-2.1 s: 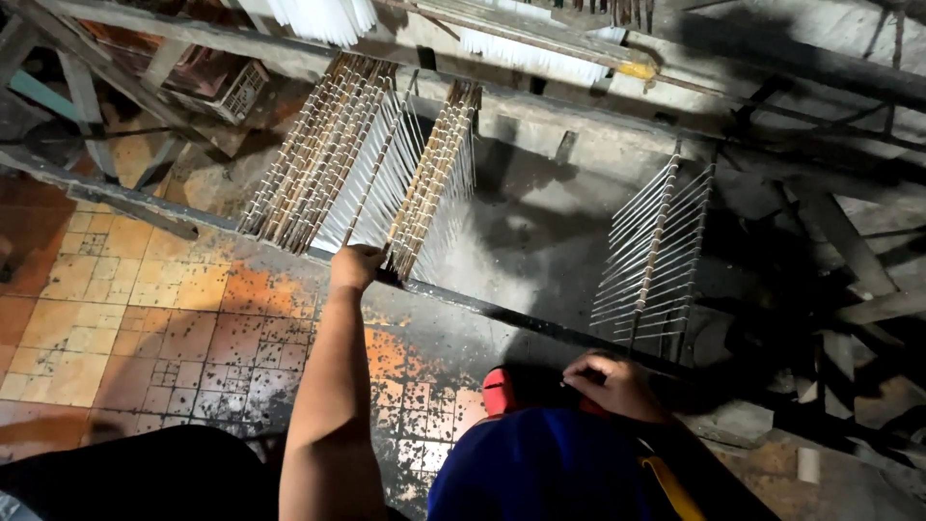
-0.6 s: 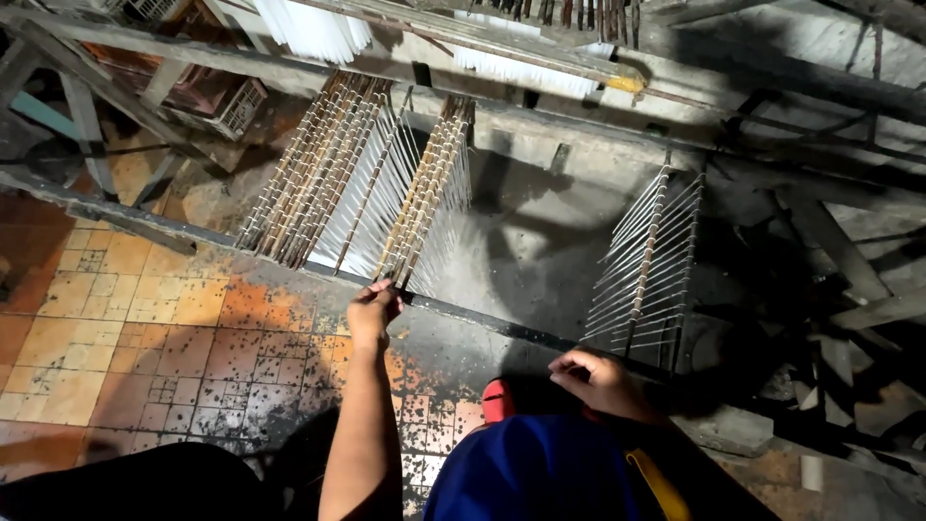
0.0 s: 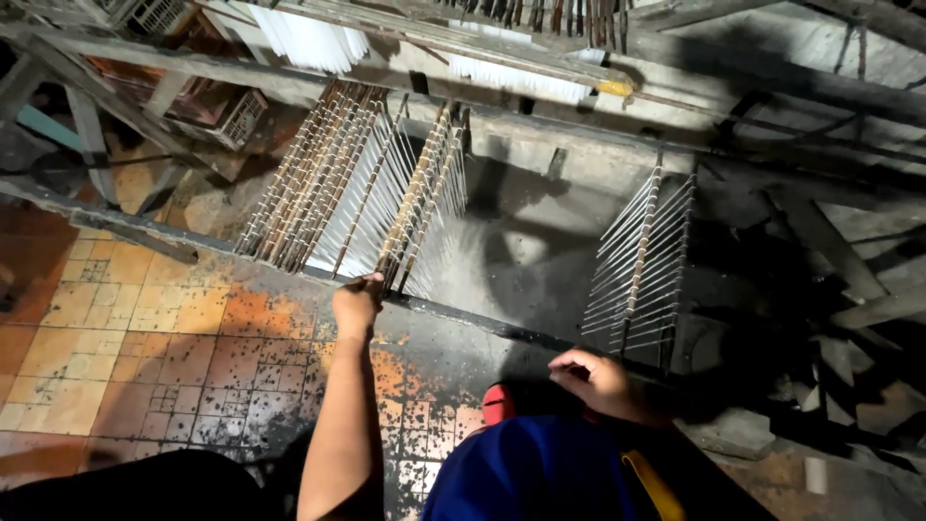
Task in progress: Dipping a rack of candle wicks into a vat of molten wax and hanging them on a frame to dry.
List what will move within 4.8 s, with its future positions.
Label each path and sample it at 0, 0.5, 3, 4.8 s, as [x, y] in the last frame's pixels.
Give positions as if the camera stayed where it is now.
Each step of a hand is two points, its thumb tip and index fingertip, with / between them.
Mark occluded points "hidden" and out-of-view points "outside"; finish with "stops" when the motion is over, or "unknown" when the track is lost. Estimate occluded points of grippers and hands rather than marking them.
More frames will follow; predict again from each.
wooden rod with thin hanging wicks: [414, 191] [426, 109] hidden hidden
wooden rod with wax-coated wicks: [641, 258] [641, 258] [617, 228] [615, 243]
left hand: [374, 284]/[381, 287] [316, 234]/[321, 238] [586, 322]/[576, 316] [590, 325]/[582, 324]
right hand: [554, 374]/[550, 369] [652, 259]/[647, 257] unknown

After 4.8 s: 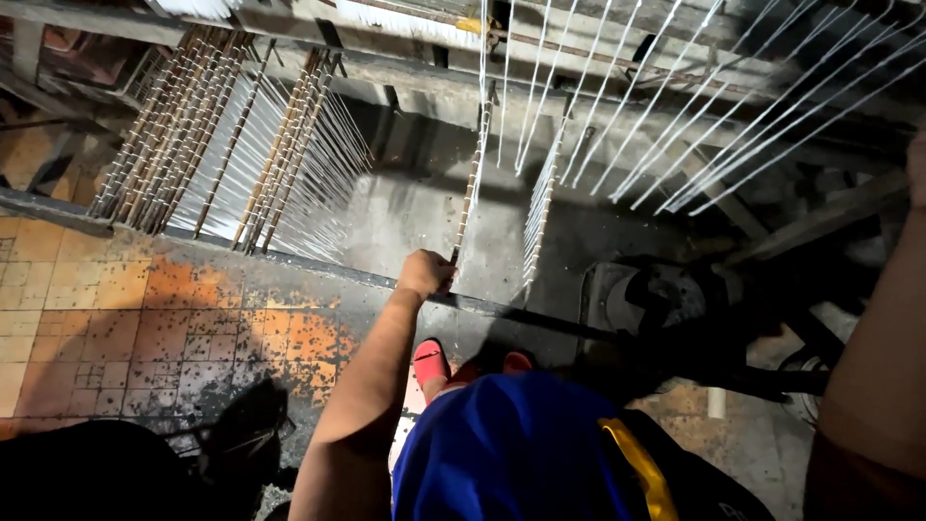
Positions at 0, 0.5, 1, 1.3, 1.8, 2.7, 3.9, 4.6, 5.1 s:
wooden rod with thin hanging wicks: hidden hidden [647, 30] [486, 12] [120, 228] outside outside outside outside
wooden rod with wax-coated wicks: [472, 188] [470, 188] [460, 204] [460, 204] [460, 204] hidden hidden hidden hidden
left hand: [456, 271]/[452, 271] [457, 270]/[451, 270] [404, 267]/[403, 270] [330, 359]/[334, 364] outside outside outside outside outside

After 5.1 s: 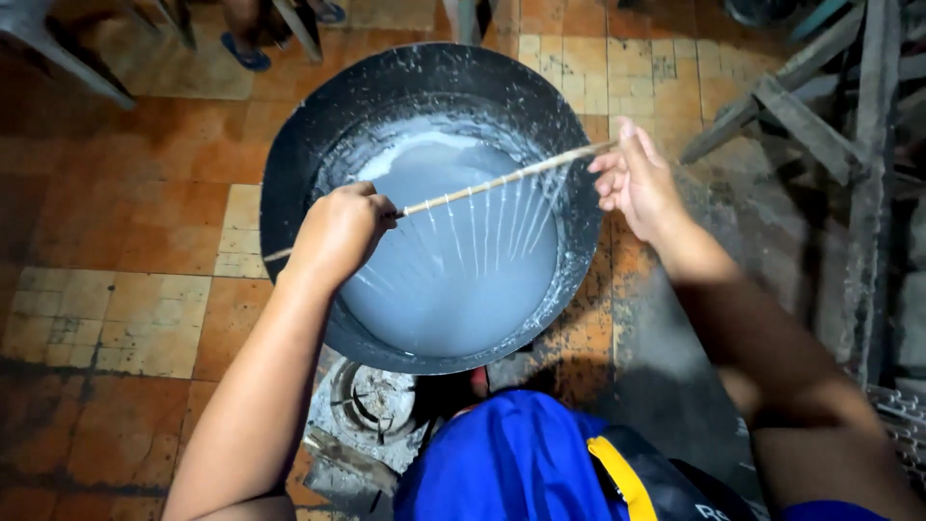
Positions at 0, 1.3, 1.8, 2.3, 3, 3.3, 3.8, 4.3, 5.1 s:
wooden rod with thin hanging wicks: [441, 200] [438, 214] [435, 211] [433, 203] [358, 22] outside [306, 20] [417, 208] [433, 211]
left hand: [389, 221]/[387, 218] [418, 226]/[417, 223] [415, 222]/[414, 219] [412, 215]/[410, 212] [296, 21]/[296, 32] [229, 4]/outside [247, 61]/[236, 57] [368, 236]/[366, 233] [414, 225]/[412, 224]
right hand: [627, 126]/[619, 120] [549, 266]/[559, 272] [547, 265]/[557, 272] [546, 264]/[556, 273] [545, 266]/[555, 268] [543, 264]/[551, 266] [542, 260]/[545, 262] [543, 267]/[550, 272] [549, 271]/[553, 275]

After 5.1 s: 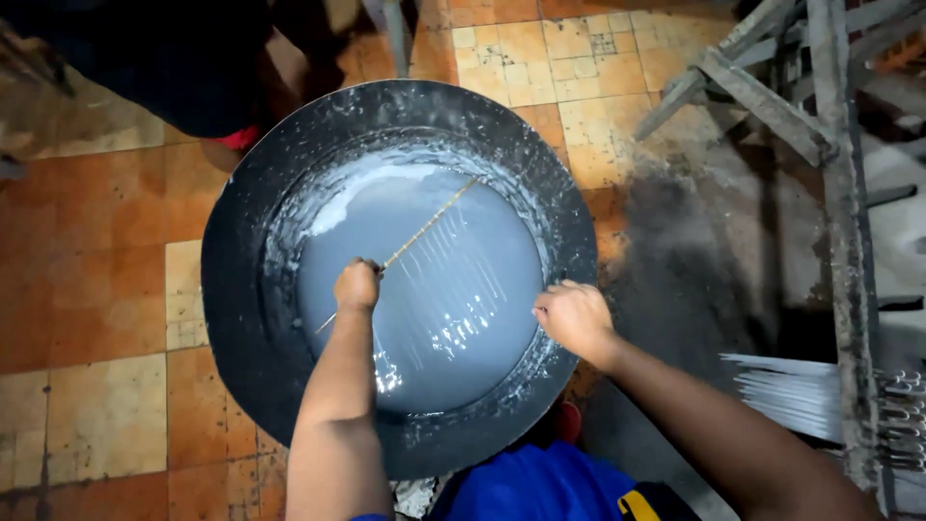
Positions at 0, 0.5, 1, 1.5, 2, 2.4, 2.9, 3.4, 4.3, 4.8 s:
wooden rod with thin hanging wicks: [398, 255] [398, 251] [399, 259] [372, 236] [327, 213] [347, 262] [357, 343] [337, 374] [317, 415] [350, 385]
left hand: [381, 274]/[378, 272] [382, 271]/[378, 268] [384, 277]/[380, 275] [351, 257]/[348, 256] [256, 249]/[273, 238] [252, 313]/[250, 301] [242, 406]/[238, 376] [220, 411]/[223, 381] [571, 279]/[567, 272] [392, 351]/[385, 311]
right hand: [536, 310]/[541, 313] [537, 309]/[545, 314] [535, 307]/[545, 311] [532, 305]/[536, 306] [572, 166]/[574, 131] [585, 170]/[562, 125] [660, 218]/[640, 208] [693, 254]/[667, 235] [671, 312]/[656, 292] [666, 287]/[651, 265]

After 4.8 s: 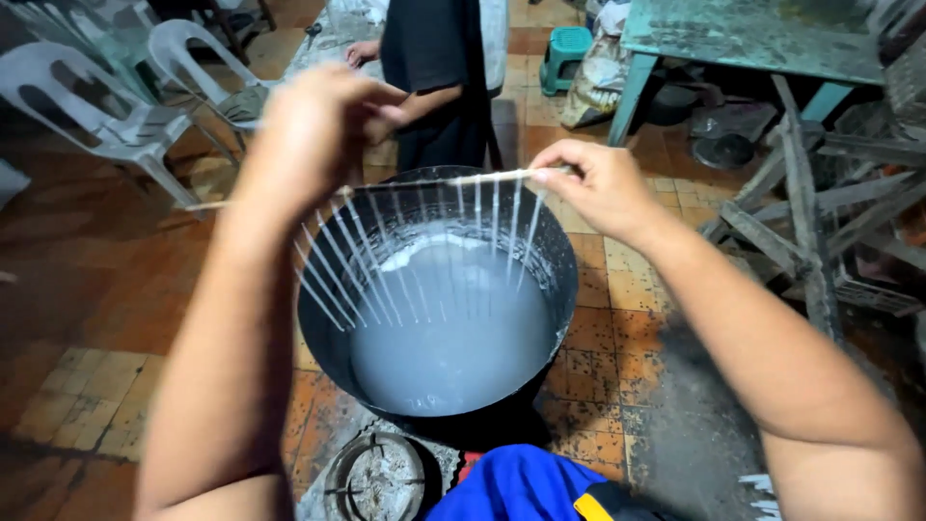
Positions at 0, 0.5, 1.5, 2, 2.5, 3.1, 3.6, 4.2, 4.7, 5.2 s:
wooden rod with thin hanging wicks: [388, 188] [400, 198] [399, 206] [428, 268] [442, 306] [448, 301] [447, 307] [431, 257] [407, 162] [395, 153]
left hand: [408, 131]/[409, 123] [399, 180]/[398, 176] [360, 219]/[355, 204] [398, 281]/[391, 278] [427, 312]/[425, 312] [436, 307]/[433, 307] [437, 313]/[434, 311] [415, 263]/[413, 263] [379, 165]/[376, 167] [366, 161]/[363, 153]
right hand: [535, 180]/[529, 169] [547, 182]/[544, 171] [539, 185]/[537, 176] [543, 253]/[535, 229] [517, 330]/[516, 322] [520, 338]/[524, 335] [520, 340]/[524, 337] [516, 339]/[519, 334] [515, 334]/[519, 332] [515, 331]/[518, 332]

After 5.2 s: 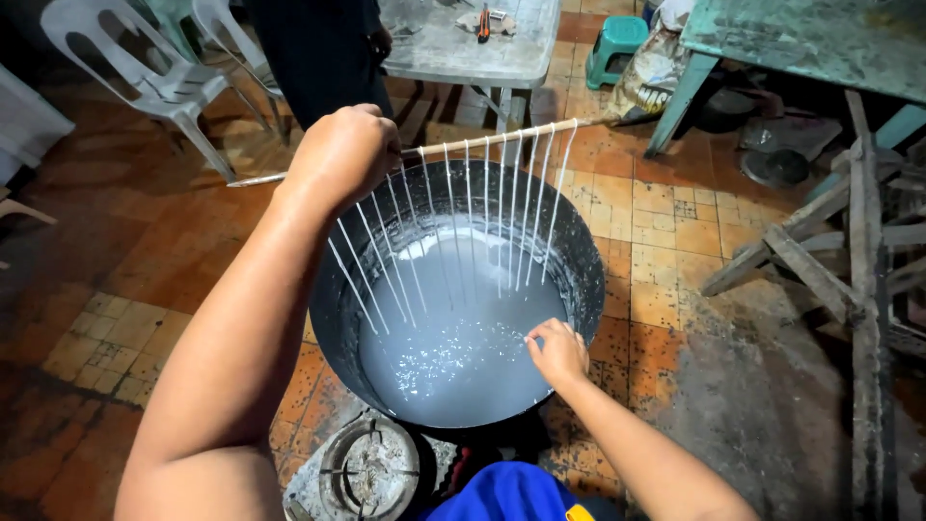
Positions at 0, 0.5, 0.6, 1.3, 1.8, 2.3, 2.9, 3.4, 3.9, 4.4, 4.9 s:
wooden rod with thin hanging wicks: [422, 151] [443, 222] [452, 248] [470, 313] [474, 309] [478, 308] [460, 236] [467, 201] [462, 208] [459, 207] [451, 221]
left hand: [391, 157]/[389, 148] [407, 231]/[407, 226] [418, 256]/[418, 251] [457, 317]/[454, 317] [461, 312]/[457, 312] [461, 312]/[458, 311] [442, 239]/[437, 238] [434, 213]/[427, 206] [442, 209]/[439, 204] [434, 222]/[425, 216] [366, 244]/[365, 235]
right hand: [528, 341]/[531, 342] [531, 341]/[532, 342] [531, 342]/[533, 342] [537, 343]/[538, 347] [538, 340]/[539, 346] [538, 341]/[539, 345] [532, 252]/[528, 232] [513, 204]/[515, 197] [509, 207]/[515, 199] [511, 203]/[516, 195] [522, 212]/[525, 203]

